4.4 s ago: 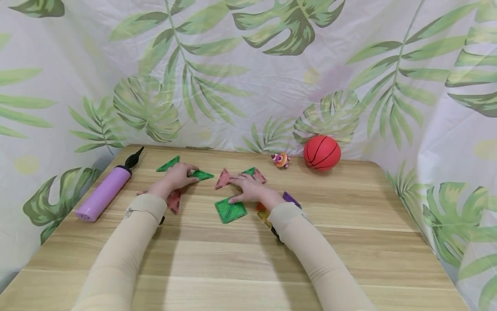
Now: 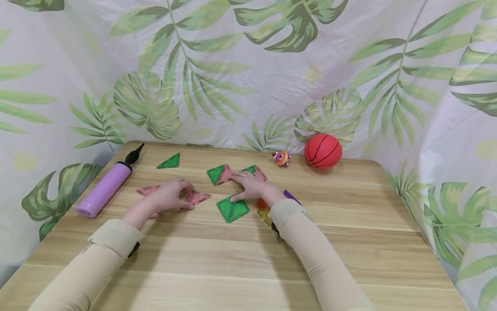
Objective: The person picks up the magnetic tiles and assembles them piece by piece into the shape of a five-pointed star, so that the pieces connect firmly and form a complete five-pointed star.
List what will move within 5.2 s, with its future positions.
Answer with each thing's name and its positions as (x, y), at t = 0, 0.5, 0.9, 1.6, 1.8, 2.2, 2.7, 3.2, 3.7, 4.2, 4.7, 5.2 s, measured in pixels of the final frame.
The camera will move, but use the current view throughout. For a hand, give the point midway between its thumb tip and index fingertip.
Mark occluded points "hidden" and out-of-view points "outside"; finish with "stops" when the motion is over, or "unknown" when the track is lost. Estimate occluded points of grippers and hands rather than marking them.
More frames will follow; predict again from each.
pink triangular magnetic tile: (149, 190) (149, 190) (152, 190) (156, 189) (162, 191) (169, 195) (171, 198) (185, 205) (193, 206) stops
left hand: (187, 197) (186, 197) (176, 190) (152, 190) (156, 192) (160, 192) (161, 195) (176, 200) (179, 197) (165, 173) (162, 173) (166, 180)
right hand: (222, 187) (222, 186) (209, 194) (197, 204) (200, 204) (202, 206) (198, 202) (199, 202) (199, 203) (200, 209) (201, 210) unknown

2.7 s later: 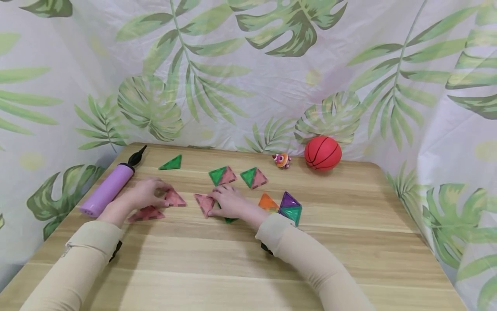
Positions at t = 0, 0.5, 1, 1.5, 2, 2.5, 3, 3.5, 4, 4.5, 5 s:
green triangular magnetic tile: (173, 163) (173, 163) (173, 163) (173, 163) (175, 164) (179, 170) (187, 177) (188, 178) (190, 182) stops
pink triangular magnetic tile: (173, 199) (187, 206) (195, 207) stops
left hand: (164, 195) (178, 201) (182, 198) (167, 174) (164, 175) (168, 181) (177, 188) (176, 178) (177, 182) (152, 200) (149, 203)

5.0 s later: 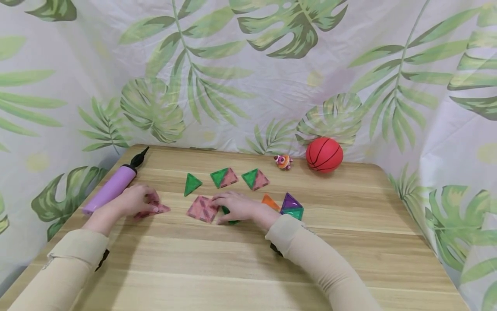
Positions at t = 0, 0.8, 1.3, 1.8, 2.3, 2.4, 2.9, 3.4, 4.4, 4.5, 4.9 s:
pink triangular magnetic tile: (155, 209) (162, 194) (162, 194) (164, 194) (165, 192) (166, 192) (175, 188) (185, 185) stops
left hand: (152, 204) (157, 191) (158, 190) (159, 190) (159, 190) (161, 189) (168, 187) (176, 185) (218, 168) (227, 170) (254, 188)
right hand: (205, 211) (191, 196) (191, 198) stops

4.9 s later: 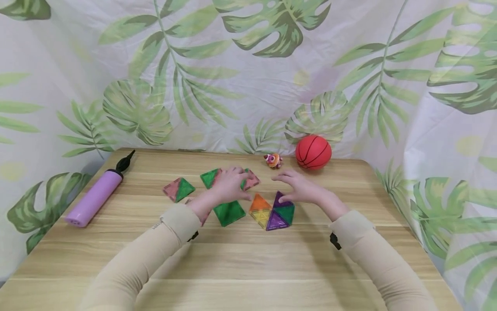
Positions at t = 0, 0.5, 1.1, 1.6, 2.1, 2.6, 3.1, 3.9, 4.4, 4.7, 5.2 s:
multicolored five-triangle magnetic tile assembly: (273, 211) (272, 211) (272, 211) (273, 211) (274, 213) (273, 215) (272, 219) (274, 222) stops
left hand: (245, 188) (250, 200) (250, 198) (250, 195) (254, 196) (256, 199) (256, 201) (254, 214) (251, 211) (230, 205) (224, 207)
right hand: (266, 189) (271, 198) (271, 197) (274, 193) (274, 195) (269, 199) (268, 201) (266, 205) (266, 203) (265, 213) (263, 217)

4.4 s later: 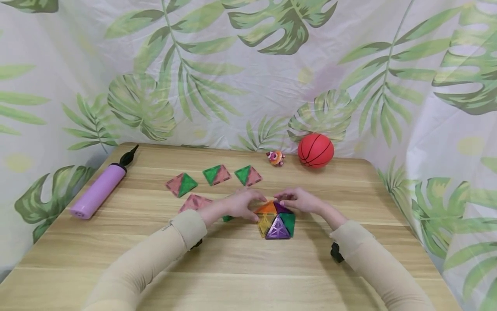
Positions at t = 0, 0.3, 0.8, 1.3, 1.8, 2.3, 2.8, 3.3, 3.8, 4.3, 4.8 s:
green square of magnetic tiles: (229, 215) (229, 215) (233, 205) (230, 205) (233, 187) (246, 189) (246, 200) (245, 203) (246, 204) (245, 206) (242, 211)
multicolored five-triangle magnetic tile assembly: (276, 219) (275, 219) (274, 220) (268, 221) (257, 222) (256, 223) stops
left hand: (253, 208) (233, 201) (227, 203) (225, 196) (228, 174) (235, 176) (233, 189) (234, 192) (206, 189) (185, 202) (192, 201)
right hand: (268, 200) (268, 209) (266, 213) (259, 215) (248, 204) (250, 183) (246, 193) (245, 198) (247, 205) (244, 216) (245, 217)

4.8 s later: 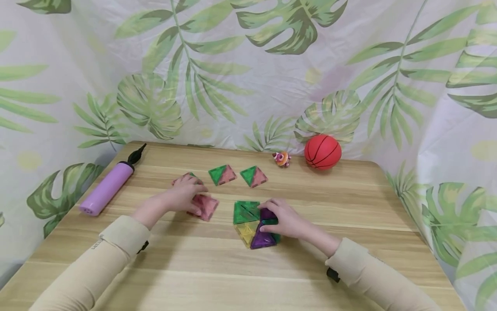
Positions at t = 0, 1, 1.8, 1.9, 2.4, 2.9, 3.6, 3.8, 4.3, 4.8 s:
pink triangular magnetic tile: (209, 205) (209, 205) (209, 205) (209, 205) (209, 205) (205, 206) (206, 202) (205, 203) (208, 193) (243, 190)
pink triangular magnetic tile: (200, 212) (200, 212) (200, 212) (200, 212) (198, 211) (197, 211) (197, 208) (196, 209) (199, 199) (232, 193)
green square of magnetic tiles: (247, 212) (248, 210) (247, 212) (245, 211) (245, 208) (244, 208) (242, 209) (240, 214) (237, 221) (235, 222)
left hand: (198, 200) (240, 212) (239, 214) (238, 213) (233, 207) (194, 203) (188, 200) (188, 196) (193, 183) (229, 176)
right hand: (250, 217) (256, 220) (257, 222) (258, 222) (257, 220) (243, 219) (241, 217) (243, 218) (244, 221) (243, 187)

